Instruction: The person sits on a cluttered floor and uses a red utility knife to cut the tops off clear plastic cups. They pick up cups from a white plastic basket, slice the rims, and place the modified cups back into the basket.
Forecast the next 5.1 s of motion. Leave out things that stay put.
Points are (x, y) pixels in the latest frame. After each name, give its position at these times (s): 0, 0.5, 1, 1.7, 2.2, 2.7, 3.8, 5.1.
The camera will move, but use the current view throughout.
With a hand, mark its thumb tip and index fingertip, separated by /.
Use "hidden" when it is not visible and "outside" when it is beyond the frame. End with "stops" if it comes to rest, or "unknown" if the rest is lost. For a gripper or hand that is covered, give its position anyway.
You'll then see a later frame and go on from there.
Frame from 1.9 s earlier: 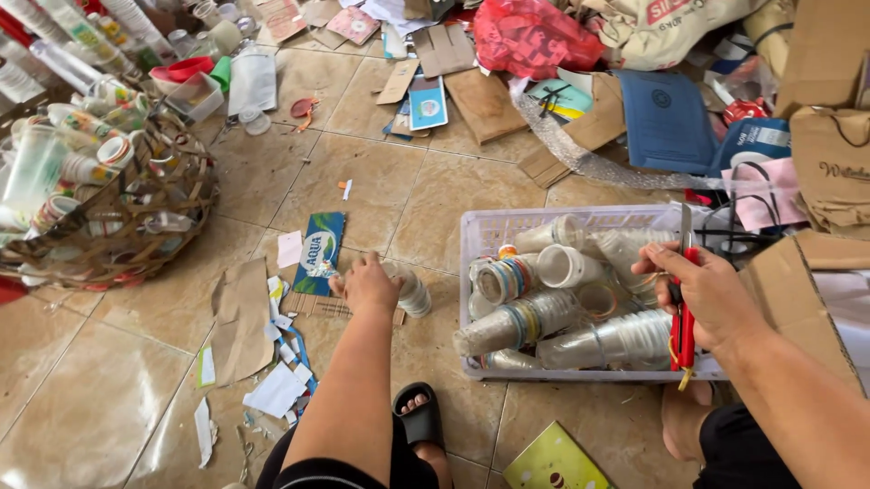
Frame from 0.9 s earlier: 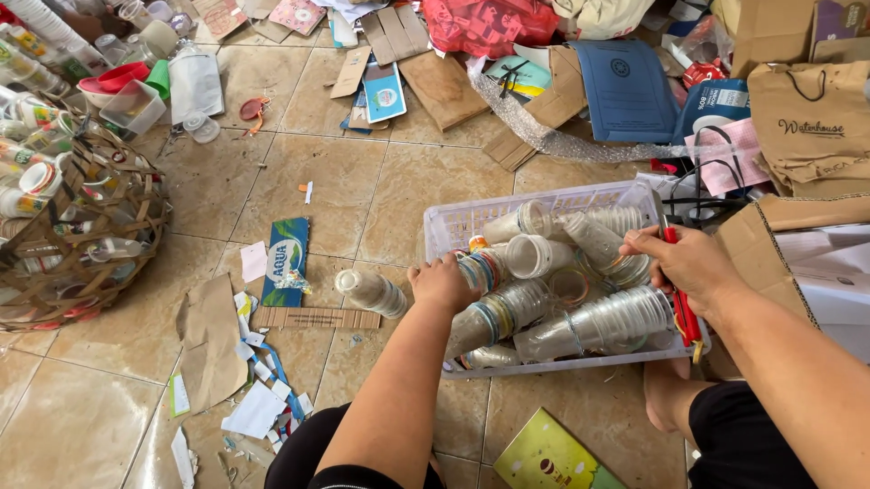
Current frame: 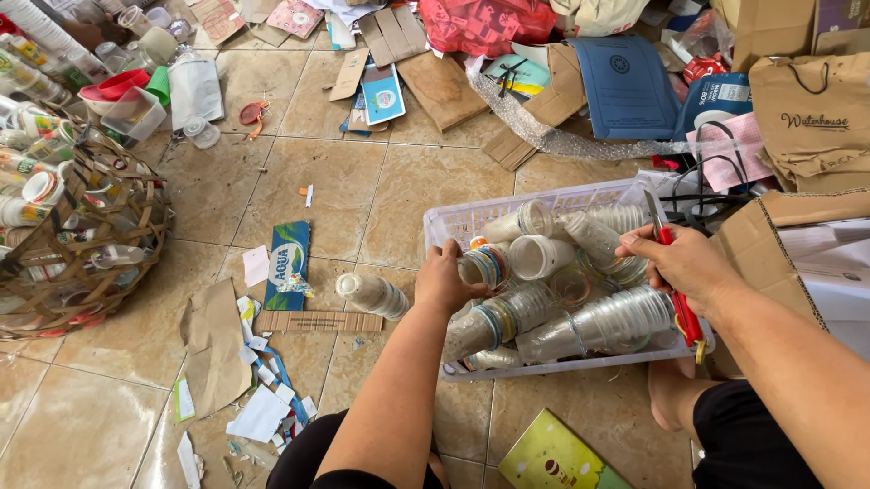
red utility knife: (676, 281) (673, 278) (665, 281) (659, 285) (654, 291) (646, 287) (671, 269) (621, 277)
short stack of clear plastic cups: (540, 257) (540, 257) (540, 257) (545, 262) (554, 246) (568, 251) (553, 297) hidden
clear plastic cup: hidden hidden hidden hidden hidden (592, 247) (618, 219) (559, 243)
stack of cups with colored rims: (484, 266) (486, 267) (479, 265) (451, 285) stops
left hand: (487, 294)/(457, 254) (490, 293)/(463, 255) (520, 289)/(487, 243) (551, 293)/(521, 251) (534, 272)/(500, 241) (544, 275)/(520, 245) (569, 294)/(523, 230) (589, 280)/(556, 198)
right hand: (630, 241)/(626, 248) (628, 240)/(624, 247) (619, 241)/(615, 248) (610, 242)/(610, 242) (604, 238)/(620, 232) (603, 222)/(620, 238) (665, 187)/(632, 209) (618, 285)/(599, 217)

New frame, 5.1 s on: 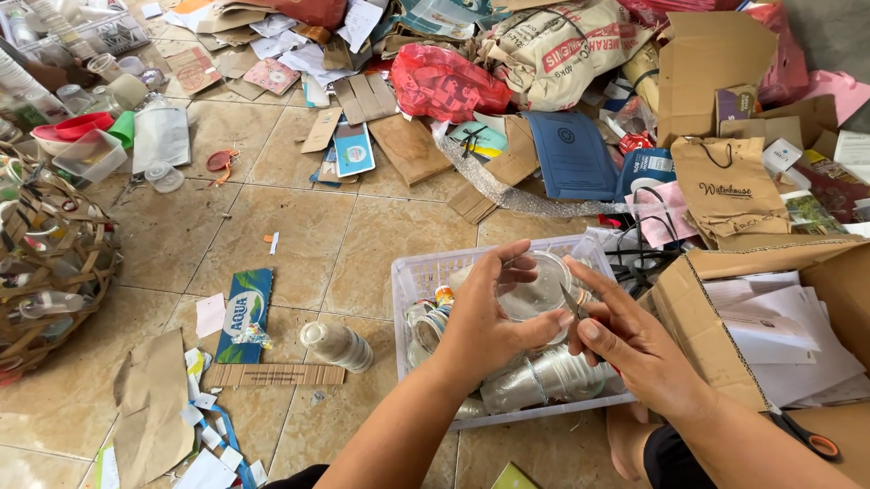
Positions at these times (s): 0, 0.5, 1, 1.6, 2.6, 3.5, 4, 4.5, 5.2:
red utility knife: (587, 319) (585, 316) (578, 316) (573, 313) (587, 338) (600, 349) (606, 350) (580, 337) (591, 352)
clear plastic cup: (533, 288) (536, 291) (527, 296) (523, 301) (528, 310) (532, 314) (529, 283) (512, 300) (515, 348)
left hand: (561, 322)/(528, 248) (561, 320)/(528, 256) (556, 320)/(515, 262) (552, 324)/(514, 266) (553, 343)/(528, 273) (563, 359)/(525, 262) (530, 322)/(497, 249) (532, 345)/(508, 246) (533, 393)/(520, 317)
right hand: (585, 327)/(566, 265) (582, 326)/(566, 266) (568, 323)/(552, 271) (566, 317)/(544, 271) (575, 314)/(545, 277) (584, 305)/(551, 276) (593, 306)/(561, 267) (570, 330)/(544, 286) (557, 368)/(540, 343)

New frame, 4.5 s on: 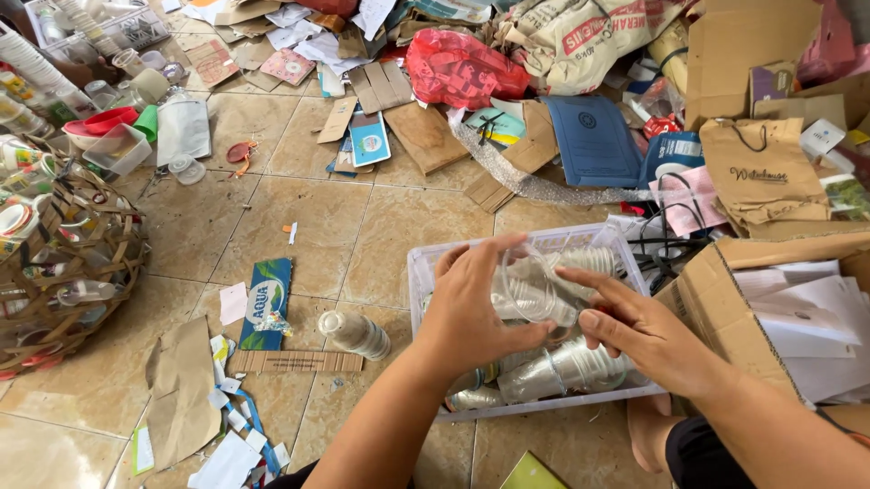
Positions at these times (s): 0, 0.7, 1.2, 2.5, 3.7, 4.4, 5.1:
red utility knife: (598, 323) (609, 338) (609, 344) (603, 333) (605, 340) (615, 324) (605, 311)
clear plastic cup: (527, 285) (531, 334) (524, 341) (521, 328) (518, 349) (524, 273) (537, 291)
left hand: (547, 331)/(523, 230) (548, 379)/(535, 302) (531, 386)/(533, 329) (529, 372)/(534, 314) (506, 338)/(535, 339) (526, 322)/(517, 234) (560, 333)/(535, 245)
right hand: (587, 316)/(561, 271) (574, 354)/(557, 329) (576, 367)/(556, 340) (572, 348)/(550, 316) (577, 362)/(548, 323) (601, 316)/(575, 267) (579, 315)/(565, 274)

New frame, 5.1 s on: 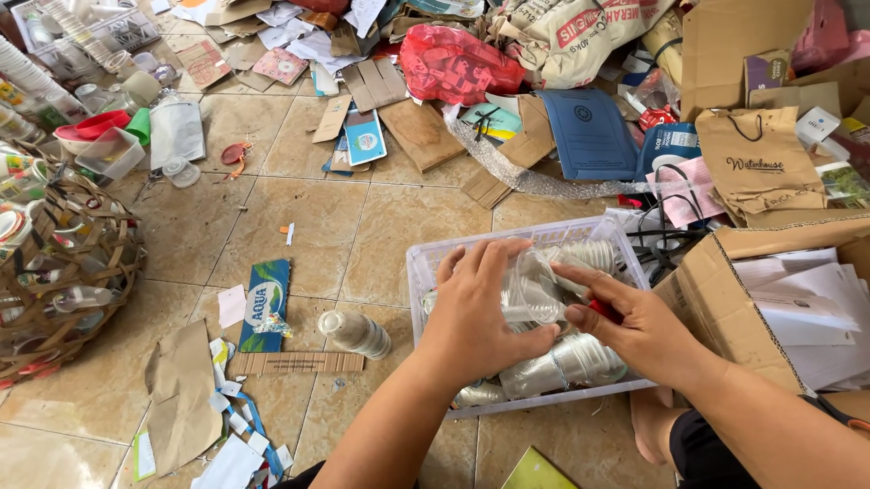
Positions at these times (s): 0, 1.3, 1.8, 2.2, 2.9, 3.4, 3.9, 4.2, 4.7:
red utility knife: (598, 307) (635, 320) (630, 313) (631, 303) (619, 327) (595, 331) (595, 343) (592, 369) (572, 351)
clear plastic cup: (530, 289) (553, 323) (554, 319) (557, 311) (549, 367) (525, 364) (547, 416) (533, 404) (477, 355)
left hand: (554, 330)/(526, 243) (552, 372)/(564, 287) (557, 368)/(562, 285) (553, 347)/(549, 270) (534, 323)/(511, 277) (513, 332)/(509, 310) (513, 326)/(519, 302) (500, 312)/(500, 288) (518, 369)/(472, 287)
right hand: (573, 312)/(557, 271) (585, 295)/(585, 288) (584, 288)/(587, 289) (596, 268)/(596, 277) (581, 296)/(559, 281) (561, 285)/(560, 298) (552, 310)/(553, 319) (568, 312)/(540, 293) (543, 359)/(521, 298)

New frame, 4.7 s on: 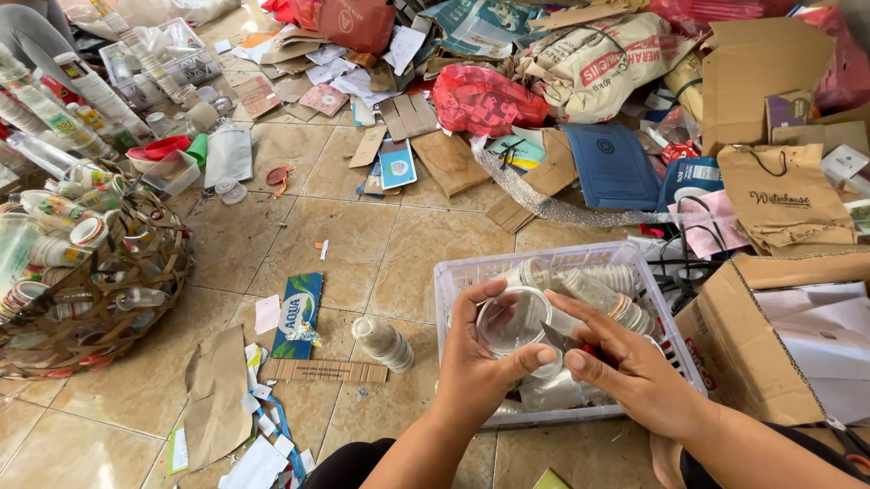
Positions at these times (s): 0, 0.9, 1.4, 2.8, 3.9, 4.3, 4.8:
red utility knife: (598, 353) (596, 356) (617, 348) (606, 324) (645, 334) (640, 324) (630, 319)
short stack of clear plastic cups: hidden hidden (553, 328) (568, 328) (551, 310) (551, 307) (544, 306)
clear plastic cup: (517, 326) (511, 327) (373, 265) (371, 343) stops
left hand: (548, 359)/(505, 287) (467, 307)/(476, 286) (385, 294)/(353, 278) (402, 352)/(362, 324) (531, 330)/(511, 288) (532, 332)/(511, 293) (521, 328)/(502, 299)
right hand: (570, 359)/(550, 303) (546, 353)/(545, 325) (579, 301)/(566, 304) (589, 344)/(600, 326) (596, 300)/(593, 304) (604, 286)/(583, 281) (591, 283)/(577, 279)

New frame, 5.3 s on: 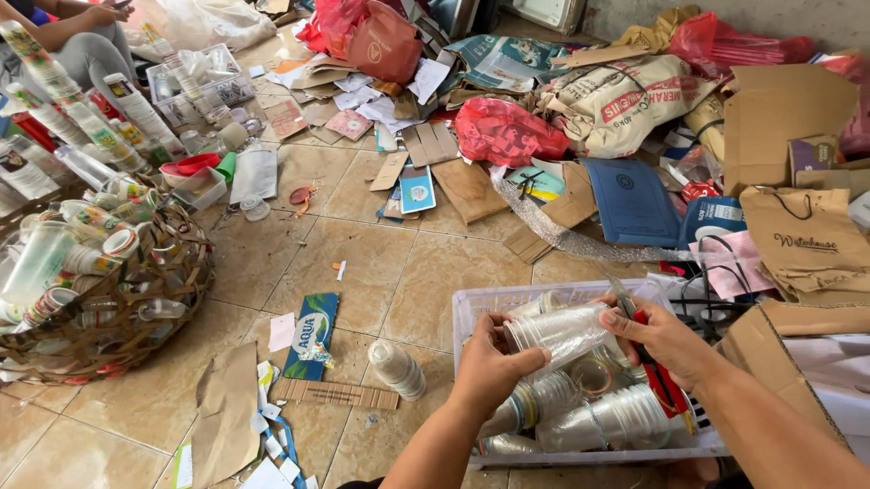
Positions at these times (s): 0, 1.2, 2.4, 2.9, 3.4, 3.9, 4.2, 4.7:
red utility knife: (650, 356) (768, 367) (672, 364) (690, 368) (675, 357) (670, 340) (675, 343) (681, 346)
short stack of clear plastic cups: (559, 334) (538, 331) hidden (578, 333) stops
clear plastic cup: (579, 329) (711, 269) (620, 339) (627, 394) (636, 404) (611, 373) stops
left hand: (541, 356)/(518, 324) (546, 354)/(519, 308) (630, 377)/(608, 309) (623, 426)/(638, 374) (612, 424)/(640, 389) (632, 430)/(613, 339) (632, 431)/(616, 340) (621, 422)/(620, 345)
right hand: (606, 315)/(595, 308) (772, 287)/(732, 293) (657, 370)/(635, 330) (641, 385)/(639, 349) (635, 376)/(636, 369) (630, 349)/(631, 346) (630, 351)/(633, 347) (635, 352)/(639, 350)

